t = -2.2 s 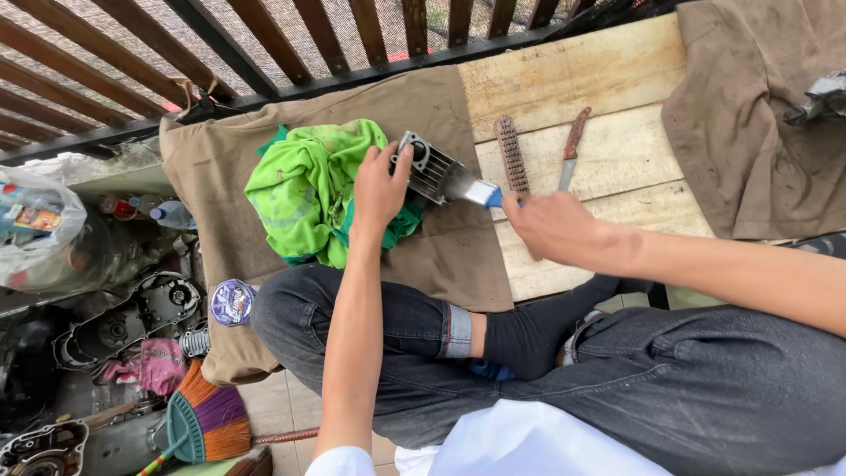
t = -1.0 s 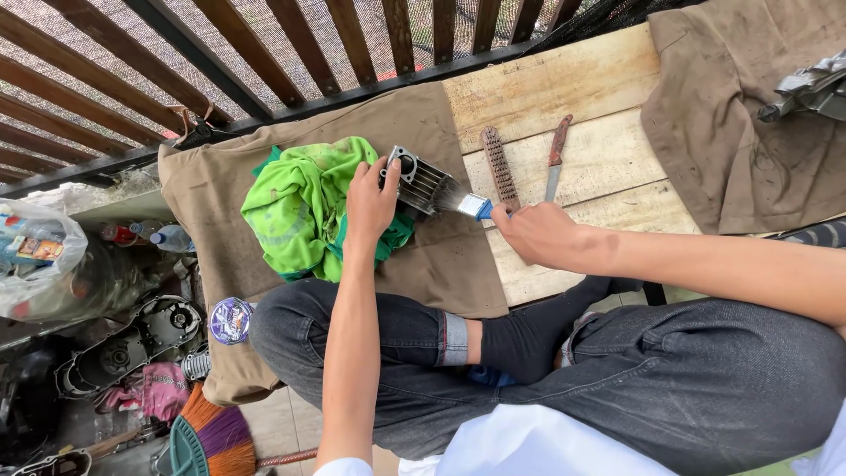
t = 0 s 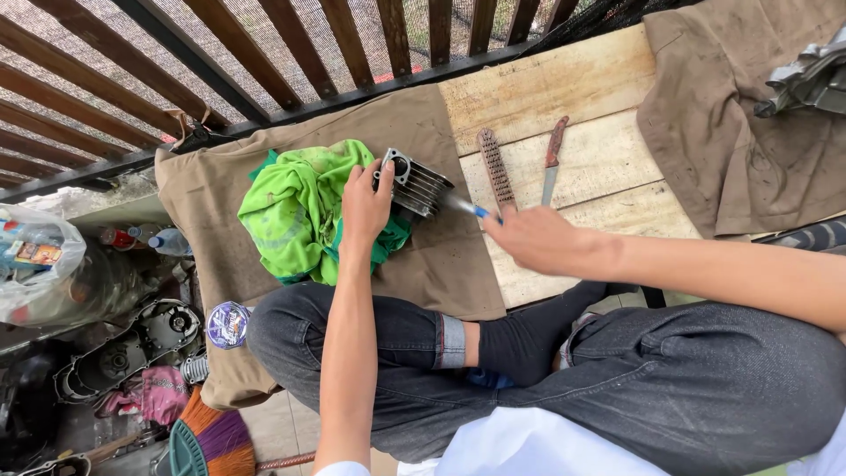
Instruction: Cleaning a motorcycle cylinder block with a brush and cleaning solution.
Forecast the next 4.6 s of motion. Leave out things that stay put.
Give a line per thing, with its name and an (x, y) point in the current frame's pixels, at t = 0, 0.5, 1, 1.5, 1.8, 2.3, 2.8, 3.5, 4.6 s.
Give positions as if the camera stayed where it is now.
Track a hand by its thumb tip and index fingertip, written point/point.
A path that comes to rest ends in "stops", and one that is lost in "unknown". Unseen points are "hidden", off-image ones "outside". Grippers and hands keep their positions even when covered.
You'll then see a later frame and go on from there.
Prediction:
blue-handled paintbrush: (476, 212) (476, 215) (463, 206) (453, 168) (457, 196) (475, 222) (460, 193) stops
right hand: (518, 240)/(498, 214) (519, 241)/(493, 218) (513, 238)/(484, 211) (494, 208)/(487, 179) (496, 227)/(479, 201) (510, 250)/(495, 234) (496, 230)/(486, 203) (510, 232)/(489, 207) (503, 237)/(480, 216)

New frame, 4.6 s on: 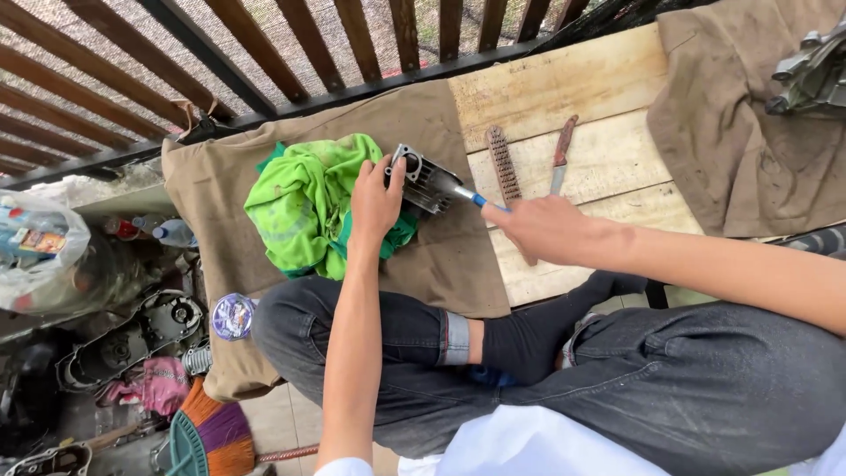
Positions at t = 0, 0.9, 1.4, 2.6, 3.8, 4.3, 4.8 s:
blue-handled paintbrush: (473, 197) (479, 219) (471, 200) (486, 213) (487, 173) (482, 191) (482, 203)
right hand: (517, 238)/(494, 217) (530, 247)/(494, 220) (512, 229)/(496, 205) (522, 231)/(525, 222) (511, 205)/(518, 197) (511, 215)/(520, 209) (520, 225)/(520, 214)

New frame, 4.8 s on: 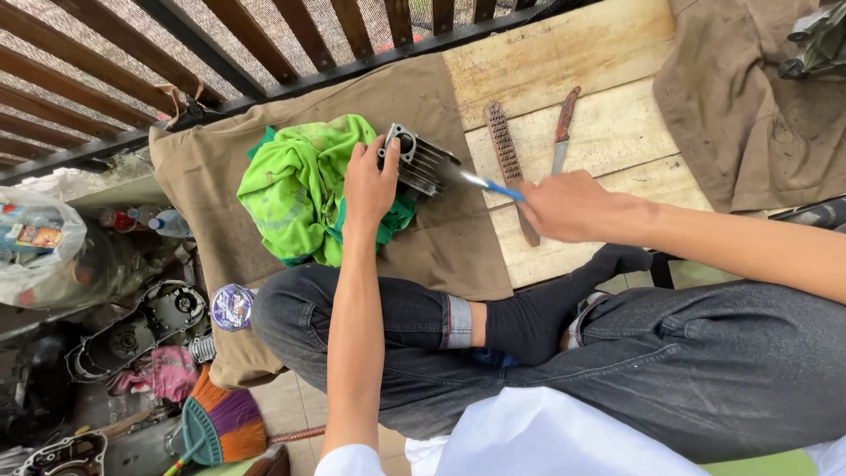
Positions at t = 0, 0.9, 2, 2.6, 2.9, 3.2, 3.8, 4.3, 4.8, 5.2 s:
blue-handled paintbrush: (482, 182) (477, 173) (470, 158) (478, 162) (482, 142) (468, 176) (485, 141) (483, 170) (483, 142) (475, 151)
right hand: (523, 204)/(522, 192) (513, 201)/(526, 201) (515, 192)/(530, 194) (517, 196)/(533, 191) (515, 187)/(532, 184) (516, 205)/(538, 204) (517, 182)/(537, 179) (526, 197)/(541, 194) (524, 177)/(549, 178) (515, 185)/(541, 185)

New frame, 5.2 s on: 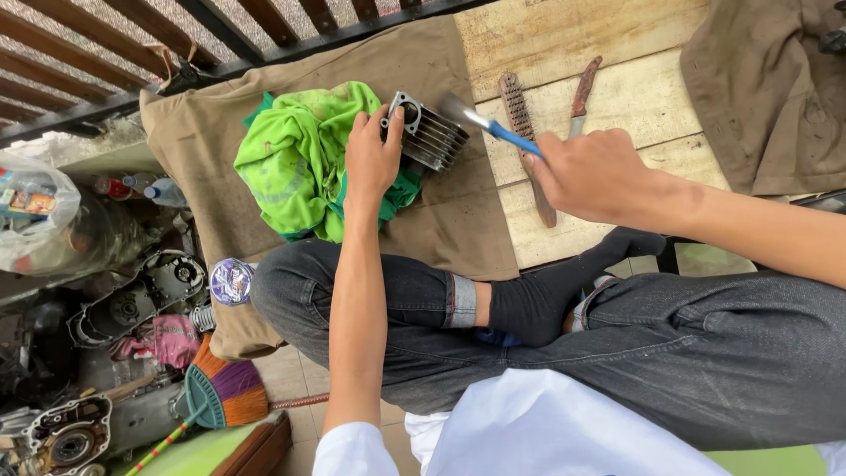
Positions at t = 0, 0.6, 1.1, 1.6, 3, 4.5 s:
blue-handled paintbrush: (489, 126) (483, 150) (517, 181) (490, 164) (485, 144) (492, 158)
right hand: (531, 163)/(558, 163) (531, 179)/(551, 175) (547, 201)/(563, 199) (531, 191)/(554, 192) (520, 181)/(532, 176) (536, 196)/(565, 202)

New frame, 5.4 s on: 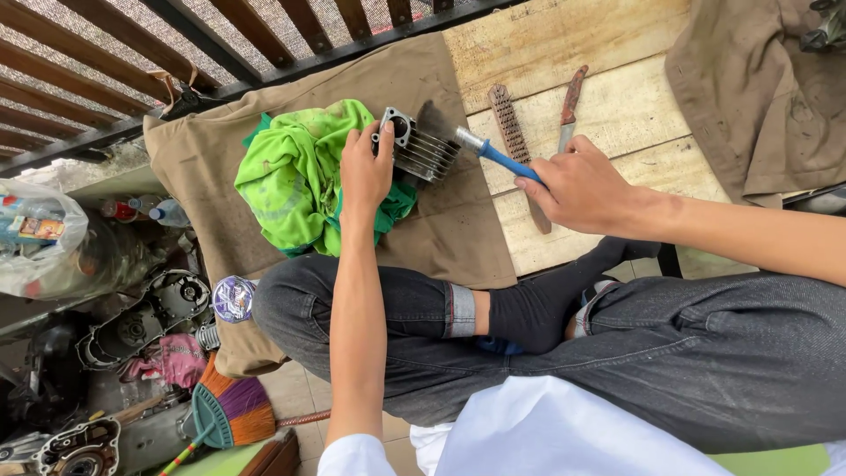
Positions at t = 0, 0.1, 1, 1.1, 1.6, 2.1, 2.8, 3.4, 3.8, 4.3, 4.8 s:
blue-handled paintbrush: (481, 147) (474, 154) (495, 173) (496, 172) (487, 161) (476, 150) (490, 163) (485, 159) (489, 152) (475, 136) (498, 154)
right hand: (520, 188)/(540, 189) (520, 185)/(540, 181) (537, 199)/(518, 169) (538, 198)/(521, 169) (530, 190)/(515, 163) (523, 185)/(507, 157) (534, 196)/(517, 166) (525, 190)/(513, 164) (525, 178)/(513, 157) (518, 168)/(507, 143) (538, 180)/(524, 158)

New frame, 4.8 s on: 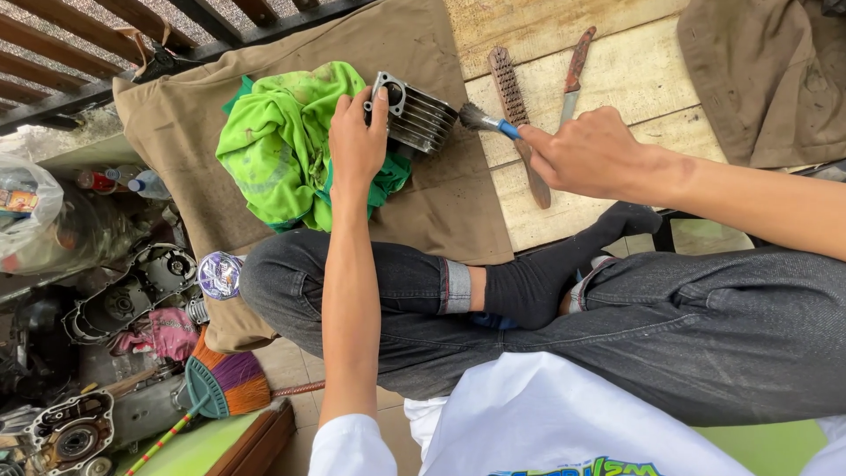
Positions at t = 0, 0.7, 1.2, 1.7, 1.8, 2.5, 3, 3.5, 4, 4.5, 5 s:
blue-handled paintbrush: (497, 124) (486, 129) (482, 125) (480, 123) (475, 121) (470, 125) (468, 124) (501, 133) (512, 125) (476, 126) (462, 104)
finned metal cylinder block: (414, 112) (416, 113) (413, 113) (412, 113) (411, 113) (415, 115) (415, 115) (413, 116) (423, 120) (432, 123) (431, 125)
left hand: (381, 92)/(373, 88) (386, 92)/(375, 88) (385, 93)/(374, 88) (384, 93)/(371, 88) (385, 95)/(372, 88) (391, 96)/(376, 89) (388, 98)/(377, 91) (375, 93)/(371, 90) (402, 103)/(389, 95) (439, 119)/(415, 101) (441, 120)/(417, 103)
right hand: (539, 152)/(525, 128) (526, 155)/(520, 135) (523, 153)/(512, 129) (518, 147)/(512, 129) (514, 150)/(516, 133) (497, 151)/(504, 135) (496, 149)/(501, 131) (527, 157)/(537, 144) (540, 144)/(554, 137) (502, 142)/(526, 137) (462, 117)/(476, 101)

